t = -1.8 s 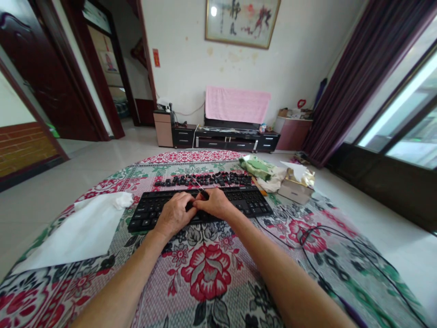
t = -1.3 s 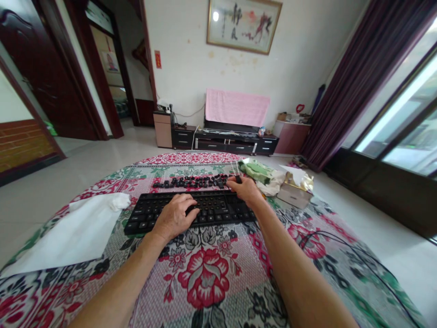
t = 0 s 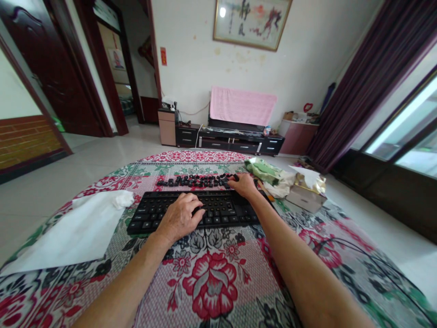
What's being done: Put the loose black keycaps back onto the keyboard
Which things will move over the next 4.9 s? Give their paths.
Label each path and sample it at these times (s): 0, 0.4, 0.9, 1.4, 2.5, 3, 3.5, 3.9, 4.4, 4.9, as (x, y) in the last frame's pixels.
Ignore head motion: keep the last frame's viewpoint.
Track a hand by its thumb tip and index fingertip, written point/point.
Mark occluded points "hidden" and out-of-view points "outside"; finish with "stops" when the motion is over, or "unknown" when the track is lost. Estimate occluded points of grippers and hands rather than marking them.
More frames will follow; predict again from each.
wire keycap puller with black handle: (235, 177) (228, 179) (237, 174) (226, 180) (234, 186) (244, 176) (217, 196) (211, 201) (210, 197) (214, 193)
left hand: (203, 210)/(204, 207) (203, 210)/(203, 207) (203, 210)/(203, 207) (203, 210)/(203, 207) (205, 230)/(205, 206) (212, 241)/(210, 211) (203, 230)/(203, 215) (202, 231)/(204, 214) (202, 231)/(202, 214) (204, 214)/(205, 213)
right hand: (231, 182)/(230, 182) (226, 185)/(226, 184) (232, 180)/(232, 180) (223, 186)/(223, 185) (232, 187)/(231, 188) (243, 176)/(237, 183) (211, 205)/(207, 203) (206, 209)/(202, 214) (205, 203)/(203, 207) (208, 196)/(206, 201)

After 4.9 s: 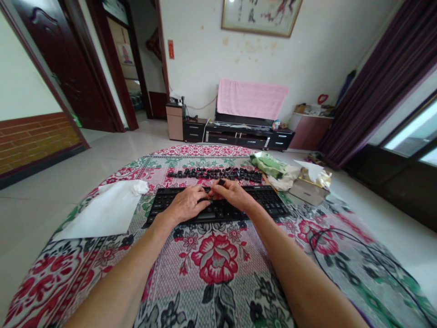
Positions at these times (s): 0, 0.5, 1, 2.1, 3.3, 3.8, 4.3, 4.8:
wire keycap puller with black handle: (219, 183) (223, 181) (216, 186) (224, 174) (212, 187) (210, 188) (211, 184) (214, 180)
left hand: (210, 202)/(211, 201) (205, 198)/(206, 197) (206, 196)/(207, 195) (205, 194)/(209, 190) (194, 192)/(196, 192) (194, 192)/(196, 192) (194, 192)/(196, 192) (202, 197)/(204, 193)
right hand: (213, 186)/(212, 190) (215, 189)/(215, 191) (209, 196)/(209, 199) (224, 180)/(224, 179) (207, 194)/(204, 197) (205, 195)/(202, 201) (206, 187)/(206, 191) (210, 181)/(209, 183)

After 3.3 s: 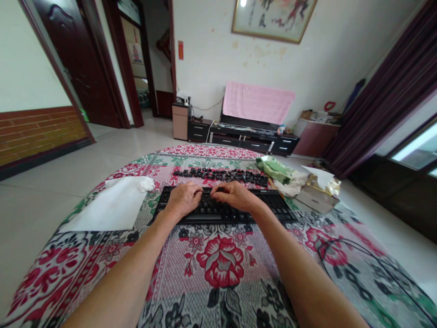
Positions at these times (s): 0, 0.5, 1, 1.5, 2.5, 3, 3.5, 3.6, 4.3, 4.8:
wire keycap puller with black handle: (220, 189) (217, 190) (219, 185) (223, 181) (221, 184) (229, 176) (226, 176) (227, 176) (217, 182) (211, 190)
left hand: (200, 192)/(202, 192) (201, 193)/(202, 193) (201, 193)/(202, 193) (208, 198)/(211, 194) (210, 195)/(211, 190) (206, 192)/(210, 189) (206, 193)/(210, 190) (206, 192)/(210, 190) (191, 187)/(193, 189) (191, 188)/(193, 190)
right hand: (214, 195)/(211, 198) (213, 196)/(210, 202) (214, 188)/(213, 192) (218, 183)/(216, 184) (212, 189)/(211, 192) (225, 182)/(224, 178) (226, 183)/(223, 180) (225, 181)/(225, 178) (210, 189)/(207, 188) (207, 198)/(203, 201)

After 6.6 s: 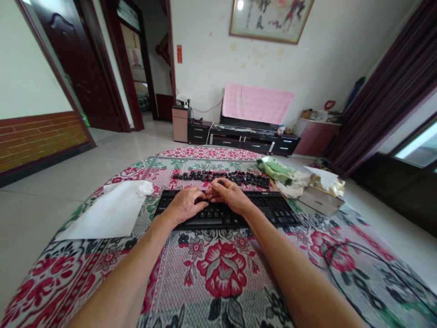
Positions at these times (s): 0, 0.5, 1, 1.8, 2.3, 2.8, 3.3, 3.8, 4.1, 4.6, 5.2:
wire keycap puller with black handle: (218, 184) (216, 186) (227, 178) (223, 179) (237, 171) (221, 185) (209, 188) (204, 193) stops
left hand: (206, 203)/(206, 201) (203, 197)/(204, 195) (203, 195)/(206, 185) (196, 190)/(202, 189) (198, 187)/(203, 186) (188, 202)/(192, 199) (187, 201)/(191, 202) stops
right hand: (213, 184)/(213, 186) (208, 197)/(206, 195) (216, 190)/(217, 189) (221, 185)/(221, 182) (238, 167)/(231, 173) (214, 190)/(213, 186) (204, 188)/(203, 192) (199, 197)/(197, 198) (197, 199)/(196, 203) (196, 193)/(198, 202) (199, 192)/(200, 191)

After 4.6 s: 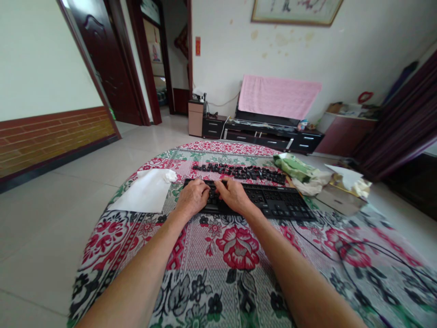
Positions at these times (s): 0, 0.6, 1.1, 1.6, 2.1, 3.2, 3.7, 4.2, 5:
wire keycap puller with black handle: (223, 183) (223, 183) (230, 180) (226, 183) (225, 185) (225, 186) (220, 182) (234, 175) (234, 172)
left hand: (208, 190)/(210, 191) (208, 189)/(210, 191) (208, 189)/(210, 191) (208, 189)/(210, 191) (208, 189)/(210, 191) (216, 194)/(219, 190) (212, 191)/(214, 191) (214, 189)/(218, 181) (200, 182)/(204, 178)
right hand: (217, 182)/(217, 190) (219, 181)/(219, 181) (223, 177)/(223, 182) (221, 180)/(221, 186) (220, 182)/(220, 185) (227, 176)/(224, 184) (215, 189)/(215, 190) (225, 182)/(225, 182) (232, 176)/(231, 175)

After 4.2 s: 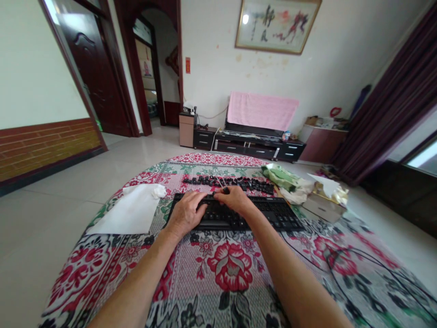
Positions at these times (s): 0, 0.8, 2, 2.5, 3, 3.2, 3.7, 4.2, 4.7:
wire keycap puller with black handle: (224, 188) (225, 184) (214, 193) (210, 197) (204, 196) (204, 196) (213, 194) (210, 194) (197, 199)
left hand: (204, 204)/(208, 195) (190, 197)/(194, 192) (189, 198)/(193, 194) (189, 198)/(194, 196) (190, 199)/(194, 196) stops
right hand: (216, 195)/(216, 195) (223, 188)/(221, 187) (208, 198)/(206, 201) (205, 203)/(203, 207) (201, 202)/(200, 207) (200, 197)/(200, 205) (208, 192)/(206, 201) (204, 194)/(204, 203) (196, 201)/(198, 204)

